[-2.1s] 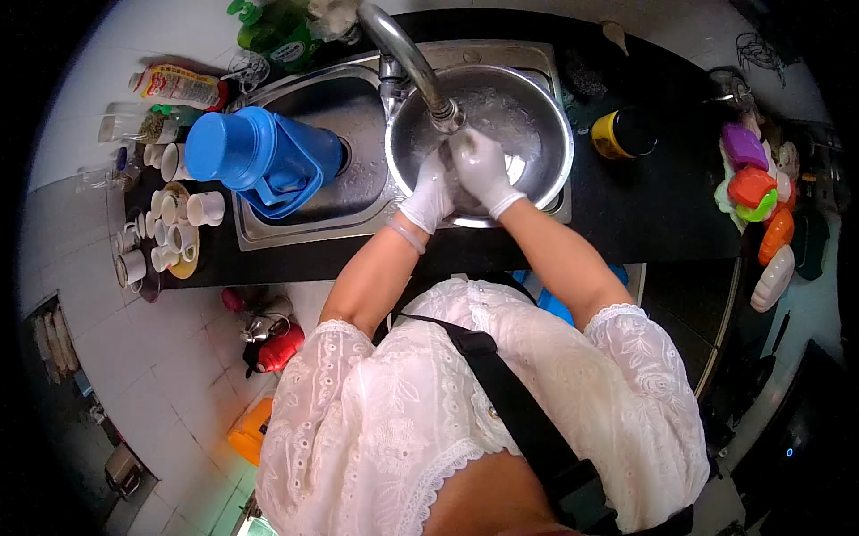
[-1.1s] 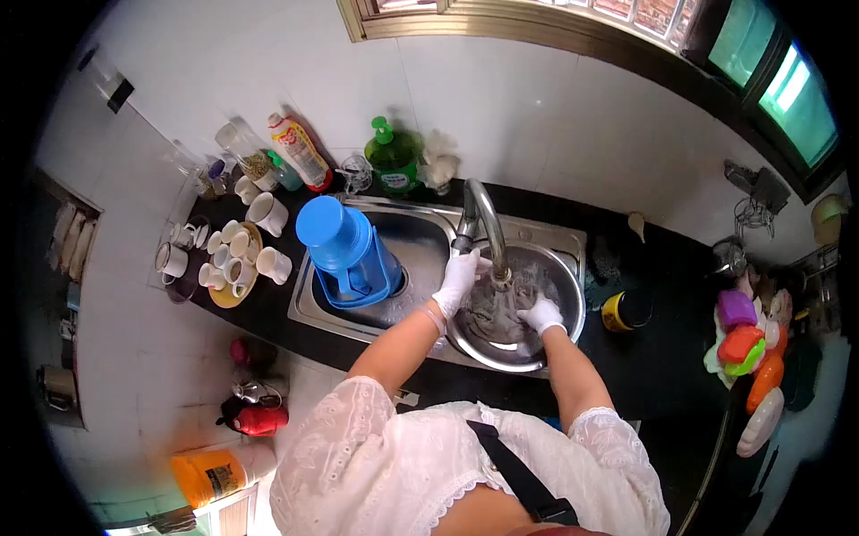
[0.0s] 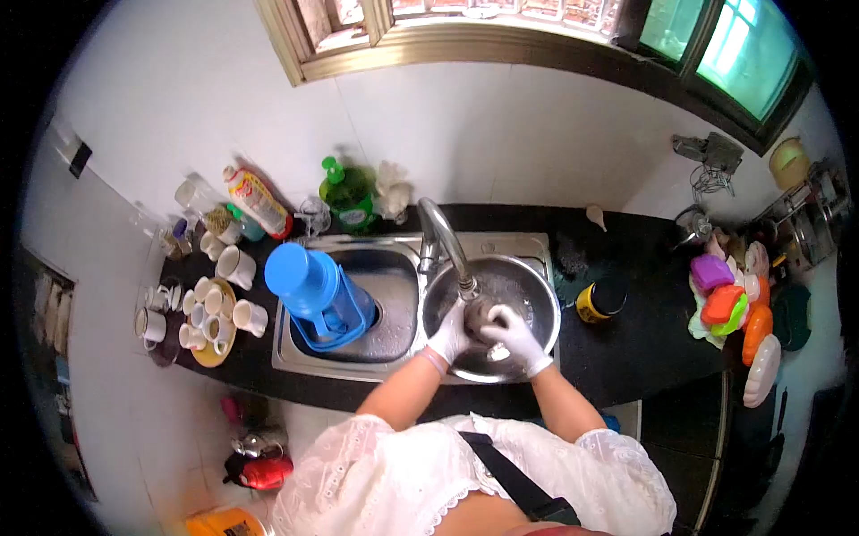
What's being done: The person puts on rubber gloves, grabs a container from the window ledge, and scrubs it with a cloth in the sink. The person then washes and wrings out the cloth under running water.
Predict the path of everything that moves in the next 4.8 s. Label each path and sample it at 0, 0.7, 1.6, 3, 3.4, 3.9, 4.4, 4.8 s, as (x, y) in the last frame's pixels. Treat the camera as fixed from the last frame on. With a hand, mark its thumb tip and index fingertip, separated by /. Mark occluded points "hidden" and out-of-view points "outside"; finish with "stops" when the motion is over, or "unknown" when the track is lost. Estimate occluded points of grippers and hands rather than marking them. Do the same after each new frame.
gray cloth: (479, 319) (473, 330) (483, 337) (482, 331) (486, 332) (496, 317) (495, 309) (480, 327)
left hand: (467, 292)/(487, 294) (476, 302)/(493, 303) (467, 311)/(489, 312) (496, 312)/(492, 306) (492, 310)/(493, 314) (481, 293)/(497, 299) (503, 286)/(496, 306) (505, 306)/(494, 320)
right hand: (486, 330)/(490, 322) (480, 302)/(481, 303) (498, 325)/(492, 310) (479, 339)/(486, 332) (492, 344)/(500, 305) (504, 305)/(506, 297) (487, 349)/(486, 344) (469, 360)/(466, 354)

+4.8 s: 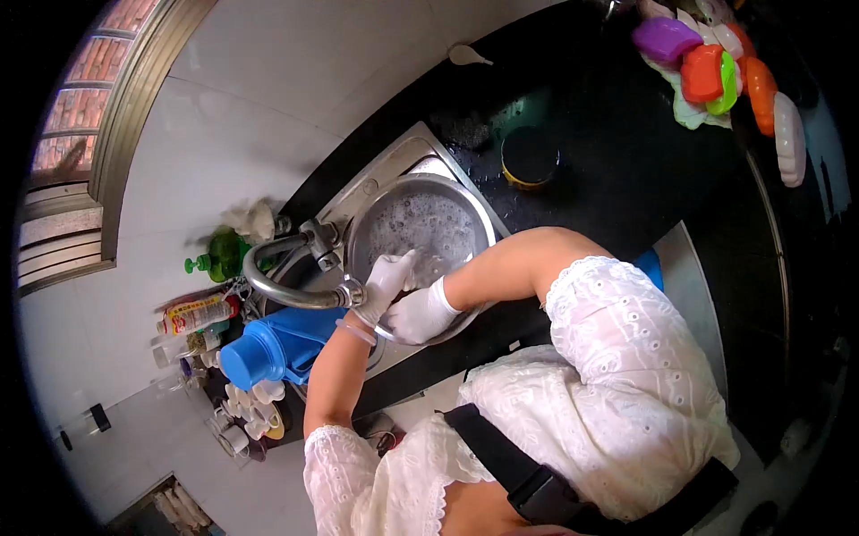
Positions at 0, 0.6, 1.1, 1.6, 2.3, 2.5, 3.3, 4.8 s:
gray cloth: (400, 293) (392, 302) (433, 341) (504, 364) (664, 369) (669, 373) (712, 360) (748, 379)
yellow jar with dark lid: (529, 158) (529, 158) (529, 158) (529, 158) (547, 170) (598, 135) hidden (783, 310)
left hand: (413, 250)/(409, 278) (396, 278)/(404, 278) (436, 364)/(443, 351) (511, 357)/(508, 364) (523, 163)/(524, 159) (579, 126)/(576, 126) (626, 262)/(621, 239) (569, 406)/(567, 382)
right hand: (413, 333)/(408, 327) (413, 313)/(404, 309) (440, 302)/(423, 306) (511, 329)/(493, 329) (682, 369)/(675, 354) (685, 373)/(680, 357) (724, 363)/(723, 347) (764, 375)/(756, 367)

